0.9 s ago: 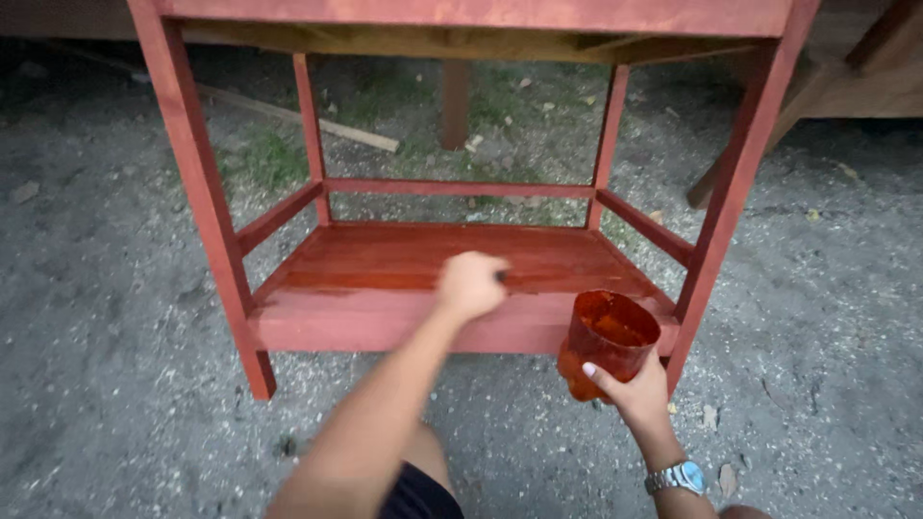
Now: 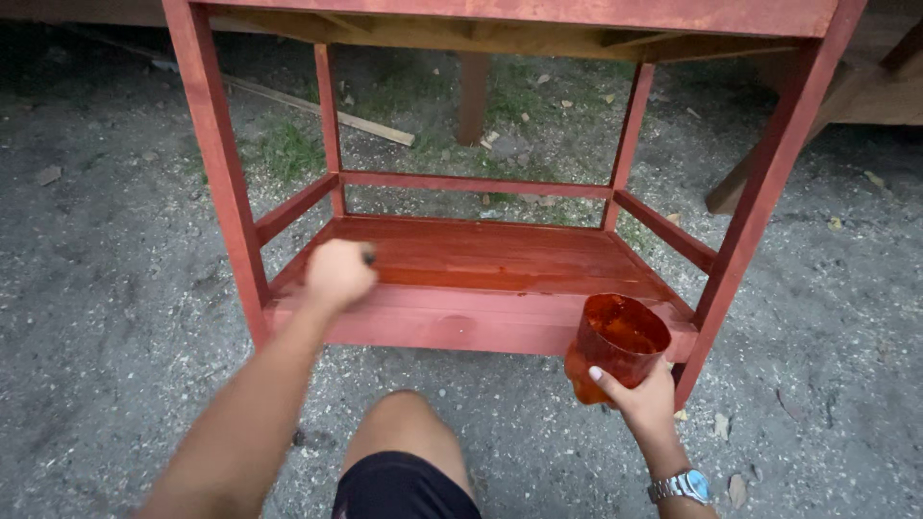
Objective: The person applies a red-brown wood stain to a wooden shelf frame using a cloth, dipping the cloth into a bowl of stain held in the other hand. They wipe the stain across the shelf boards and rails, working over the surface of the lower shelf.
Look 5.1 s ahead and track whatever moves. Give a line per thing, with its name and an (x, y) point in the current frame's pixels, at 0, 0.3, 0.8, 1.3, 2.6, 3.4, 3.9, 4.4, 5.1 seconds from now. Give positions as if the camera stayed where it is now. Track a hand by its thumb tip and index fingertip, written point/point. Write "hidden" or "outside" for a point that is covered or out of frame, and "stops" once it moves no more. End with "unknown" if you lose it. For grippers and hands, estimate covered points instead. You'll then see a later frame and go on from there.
paintbrush with black and orange handle: (361, 262) (528, 272) (579, 259) (463, 262) (512, 244) (664, 411) (538, 284) stops
cut plastic bottle of stain: (614, 347) (642, 357) (694, 380) (658, 374) (641, 394) (655, 407) (645, 389) (628, 388) (631, 388)
left hand: (364, 271)/(373, 254) (532, 282)/(544, 270) (576, 237)/(579, 250) (459, 244)/(456, 247) (511, 231)/(499, 230) (663, 422)/(675, 417) (530, 271)/(520, 270) (527, 262)/(521, 267) (531, 255)/(526, 263)
right hand: (593, 369)/(624, 333) (619, 381)/(658, 344) (667, 399)/(704, 366) (642, 397)/(674, 357) (623, 425)/(652, 371) (615, 438)/(648, 382) (619, 413)/(659, 374) (614, 420)/(637, 371) (620, 421)/(632, 374)

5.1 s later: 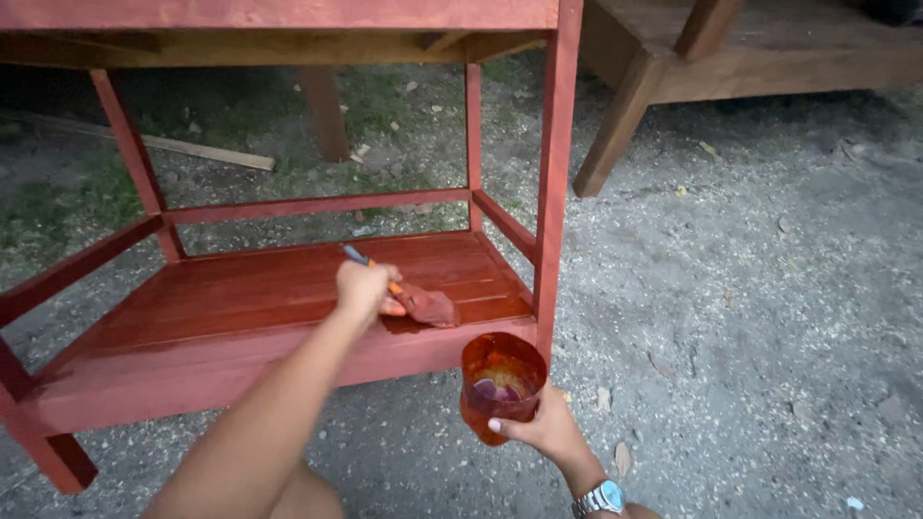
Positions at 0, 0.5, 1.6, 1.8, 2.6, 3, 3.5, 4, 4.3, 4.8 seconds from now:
paintbrush with black and orange handle: (402, 293) (464, 281) (197, 300) (307, 325) (206, 335) (170, 332) (267, 317) (296, 313) (399, 292) (164, 307)
cut plastic bottle of stain: (502, 386) (509, 380) (411, 400) (415, 394) (368, 413) (379, 414) (407, 400) (440, 396) (458, 383) (449, 376)
left hand: (396, 269)/(392, 277) (458, 258)/(456, 264) (221, 275)/(220, 274) (353, 315)/(352, 315) (250, 311)/(252, 316) (195, 316)/(192, 320) (289, 306)/(290, 311) (339, 298)/(339, 297) (404, 296)/(423, 275) (172, 301)/(178, 296)
right hand: (493, 423)/(504, 372) (497, 413)/(519, 360) (401, 439)/(440, 348) (403, 430)/(438, 344) (361, 454)/(410, 351) (375, 452)/(422, 350) (395, 437)/(437, 345) (426, 430)/(467, 352) (444, 419)/(468, 364) (432, 411)/(464, 360)

